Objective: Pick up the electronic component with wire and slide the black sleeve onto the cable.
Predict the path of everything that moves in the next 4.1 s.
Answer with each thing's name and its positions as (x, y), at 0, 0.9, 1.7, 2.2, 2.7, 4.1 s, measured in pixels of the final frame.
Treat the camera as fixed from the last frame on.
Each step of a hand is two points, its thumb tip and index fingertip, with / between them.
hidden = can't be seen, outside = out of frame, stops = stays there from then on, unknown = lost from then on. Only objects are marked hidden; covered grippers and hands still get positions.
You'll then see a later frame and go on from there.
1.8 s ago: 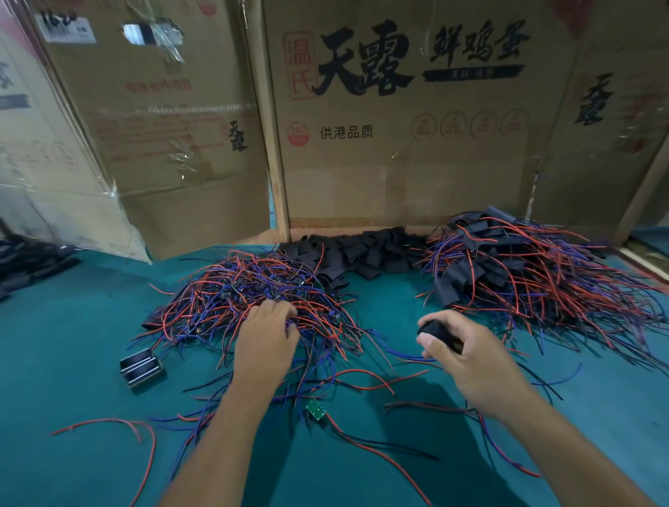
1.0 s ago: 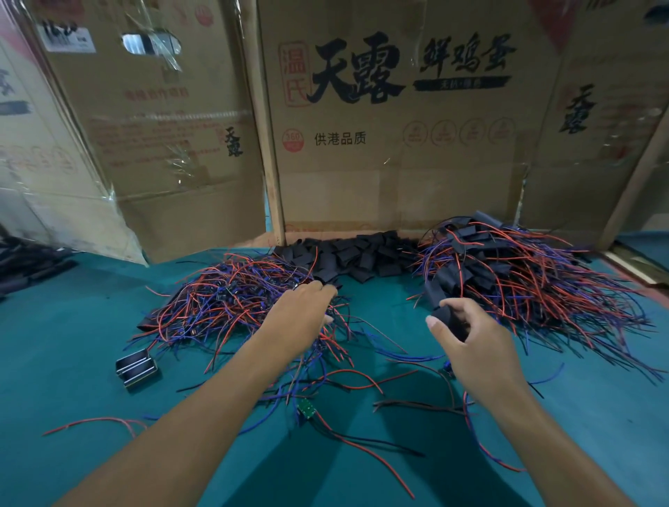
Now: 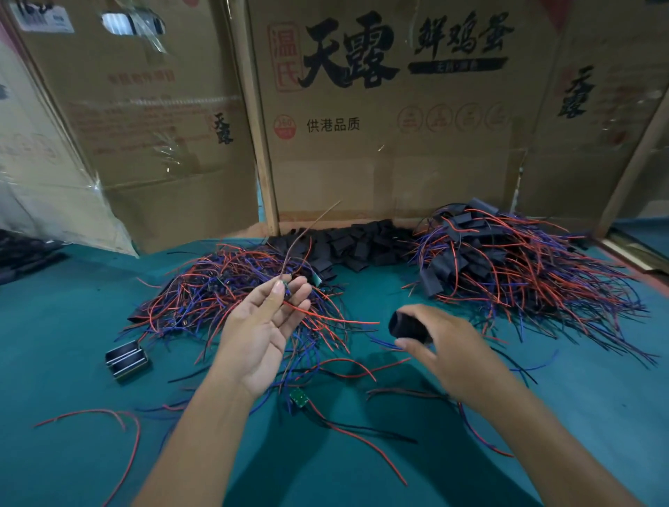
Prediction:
black sleeve: (409, 327) (389, 336) (377, 337) (379, 336) (374, 342) (387, 336)
small circuit board with wires: (286, 292) (302, 303) (363, 328) (364, 333) (362, 339) (368, 336)
left hand: (280, 285)/(289, 278) (297, 295)/(303, 290) (360, 326)/(362, 316) (363, 336)/(358, 332) (362, 335)/(355, 334) (364, 342)/(359, 337)
right hand: (396, 339)/(395, 314) (378, 345)/(379, 320) (367, 347)/(374, 327) (372, 347)/(371, 308) (367, 353)/(364, 309) (379, 346)/(371, 316)

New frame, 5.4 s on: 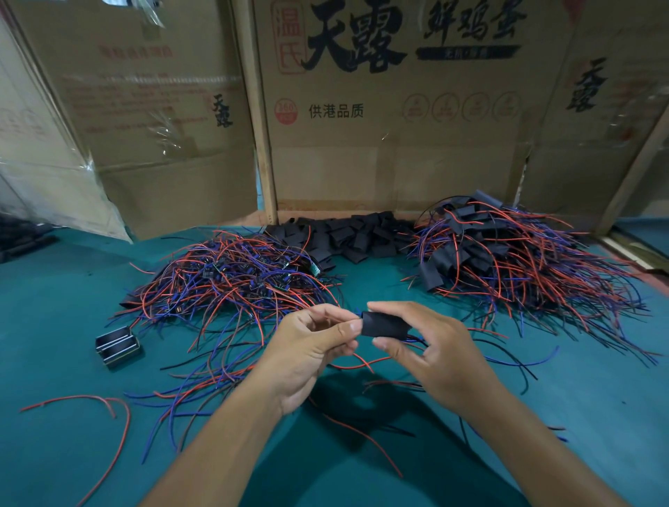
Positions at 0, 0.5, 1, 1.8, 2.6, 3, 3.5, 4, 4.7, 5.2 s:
black sleeve: (385, 325) (379, 329) (467, 206) hidden hidden hidden hidden hidden hidden hidden
small circuit board with wires: (366, 325) (373, 328) (465, 206) hidden hidden hidden hidden hidden hidden hidden
black sleeve: hidden hidden hidden hidden (383, 332) (394, 326) (407, 316) (426, 310) (400, 323) (398, 321)
small circuit board with wires: hidden hidden hidden hidden hidden hidden hidden (294, 250) (272, 234) (311, 247)
left hand: (361, 327)/(359, 324) (359, 330)/(363, 331) (329, 309)/(326, 325) (297, 305)/(295, 317) (391, 357)/(379, 306) (319, 263)/(331, 256) (321, 258)/(323, 253) (300, 251)/(295, 240) (294, 248)/(264, 224) (333, 263)/(307, 236)
right hand: (376, 339)/(371, 306) (377, 337)/(368, 319) (455, 210)/(449, 199) (349, 253)/(365, 252) (384, 324)/(374, 335) (395, 320)/(381, 317) (411, 310)/(394, 309) (429, 299)/(413, 299) (388, 335)/(392, 309) (384, 335)/(391, 305)

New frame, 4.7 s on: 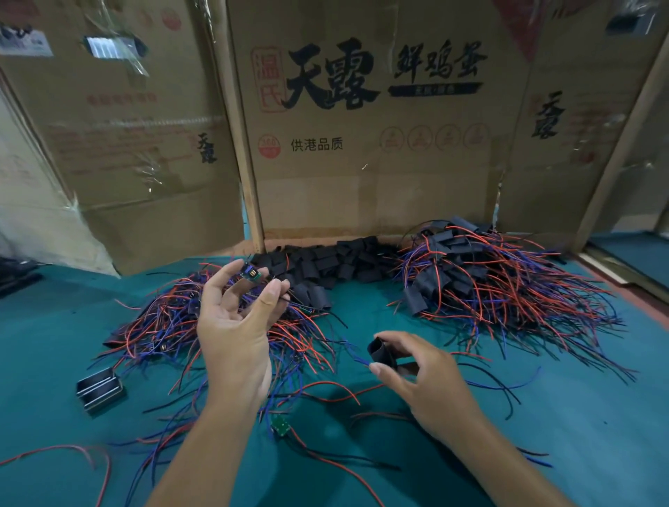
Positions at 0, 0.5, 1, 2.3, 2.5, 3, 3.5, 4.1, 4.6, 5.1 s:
black sleeve: (383, 353) (380, 351) (412, 339) (384, 345) (395, 336) (424, 323) (403, 339) (402, 347) (379, 369) (404, 349)
small circuit board with wires: (252, 273) (290, 284) (291, 297) (349, 352) (346, 353) (329, 343) (328, 355) (328, 353) (352, 358) (350, 375)
left hand: (274, 286)/(244, 263) (312, 299)/(287, 273) (284, 301)/(293, 287) (360, 346)/(362, 362) (355, 344)/(358, 365) (340, 334)/(340, 355) (342, 352)/(341, 372) (338, 350)/(338, 368) (366, 352)/(359, 368) (351, 389)/(345, 383)
right hand: (372, 366)/(375, 339) (367, 366)/(372, 336) (399, 348)/(404, 322) (384, 345)/(374, 321) (389, 336)/(384, 315) (418, 336)/(408, 306) (410, 354)/(385, 332) (405, 359)/(381, 329) (367, 384)/(361, 352) (387, 360)/(385, 335)

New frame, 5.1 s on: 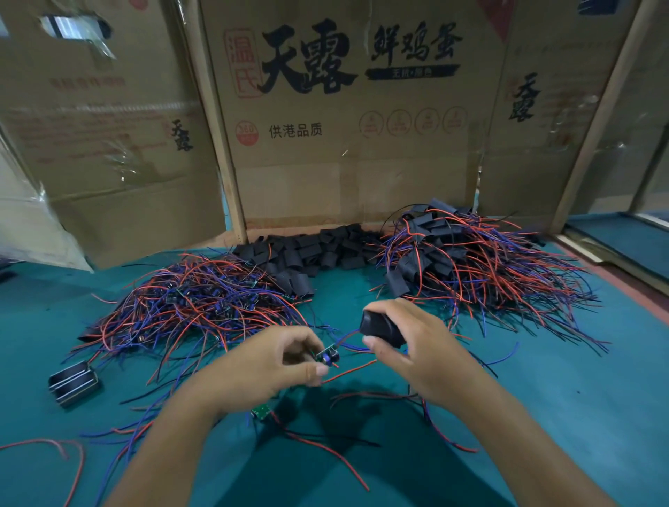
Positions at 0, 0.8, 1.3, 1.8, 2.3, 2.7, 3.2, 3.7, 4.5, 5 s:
black sleeve: (382, 327) (366, 335) (362, 339) (355, 348) (432, 187) hidden hidden hidden hidden hidden
small circuit board with wires: (328, 355) (343, 334) (346, 337) (351, 348) (430, 187) hidden hidden hidden hidden hidden
black sleeve: hidden hidden hidden hidden hidden hidden hidden (344, 281) (368, 353) (378, 345)
left hand: (329, 369)/(323, 364) (345, 337)/(340, 342) (338, 334)/(333, 345) (336, 348)/(326, 357) (314, 320)/(297, 332) (308, 322)/(298, 329) (305, 323)/(296, 337) (294, 312)/(288, 314) (221, 304)/(209, 294) (223, 281)/(221, 266)
right hand: (365, 339)/(363, 314) (356, 353)/(355, 325) (351, 353)/(348, 321) (356, 359)/(351, 341) (432, 192)/(436, 184) (417, 174)/(415, 173) (327, 264)/(337, 249) (347, 265)/(329, 284) (348, 330)/(338, 336) (361, 320)/(349, 330)

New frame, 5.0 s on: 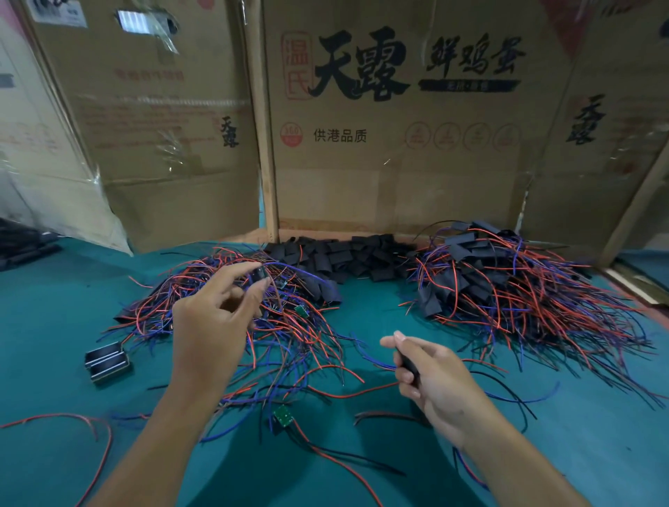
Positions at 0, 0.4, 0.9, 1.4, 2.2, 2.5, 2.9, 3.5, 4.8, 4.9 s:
black sleeve: (409, 366) (408, 369) (392, 355) (390, 356) (372, 361) (363, 365) (361, 367) (358, 370) (368, 359) (368, 358)
small circuit board with wires: (260, 274) (275, 276) (277, 290) (270, 282) (268, 285) (262, 284) (257, 284) (270, 280) (274, 284) (274, 285)
left hand: (262, 282)/(261, 268) (271, 285)/(275, 274) (297, 288)/(280, 277) (273, 282)/(263, 269) (274, 282)/(275, 269) (270, 281)/(270, 269) (264, 278)/(263, 267) (274, 284)/(276, 269) (269, 280)/(280, 271) (269, 280)/(280, 270)
right hand: (394, 338)/(379, 346) (389, 339)/(382, 352) (370, 353)/(370, 350) (368, 358)/(370, 350) (354, 367)/(356, 357) (347, 380)/(353, 362) (346, 380)/(351, 360) (342, 381)/(346, 351) (354, 369)/(363, 351) (355, 368)/(364, 348)

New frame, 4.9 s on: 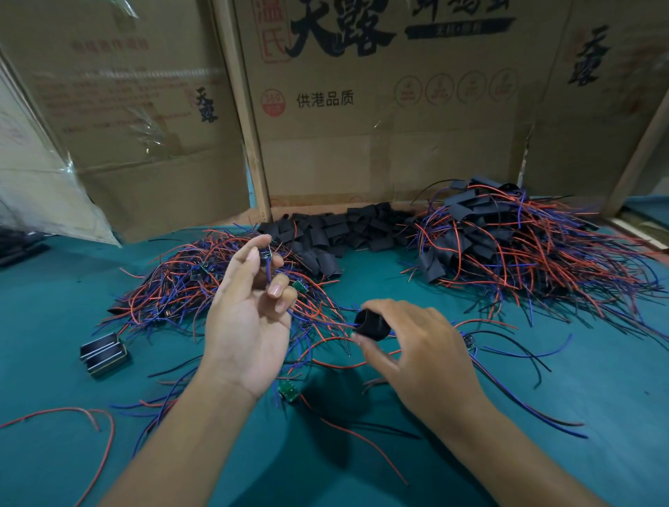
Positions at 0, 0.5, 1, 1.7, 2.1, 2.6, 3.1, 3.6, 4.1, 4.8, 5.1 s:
black sleeve: (372, 324) (354, 338) (382, 308) (373, 310) (376, 307) (385, 302) (379, 308) (468, 191) hidden hidden hidden
small circuit board with wires: (264, 255) (295, 266) (355, 279) (357, 290) (367, 295) (377, 295) (375, 304) (464, 190) hidden hidden hidden
black sleeve: hidden hidden hidden hidden hidden hidden hidden hidden hidden (309, 253) (352, 212)
left hand: (259, 251)/(270, 239) (292, 264)/(303, 249) (353, 285)/(355, 260) (348, 289)/(352, 276) (357, 295)/(364, 287) (359, 298)/(371, 288) (355, 299)/(380, 294) (378, 328)/(378, 298) (289, 306)/(289, 300) (283, 306)/(283, 304) (280, 305)/(279, 298)
right hand: (359, 335)/(366, 314) (341, 349)/(347, 318) (365, 314)/(369, 283) (361, 320)/(366, 273) (364, 321)/(368, 272) (370, 312)/(375, 264) (370, 330)/(374, 277) (455, 197)/(463, 189) (441, 157)/(446, 153) (310, 261)/(315, 255) (339, 214)/(347, 217)

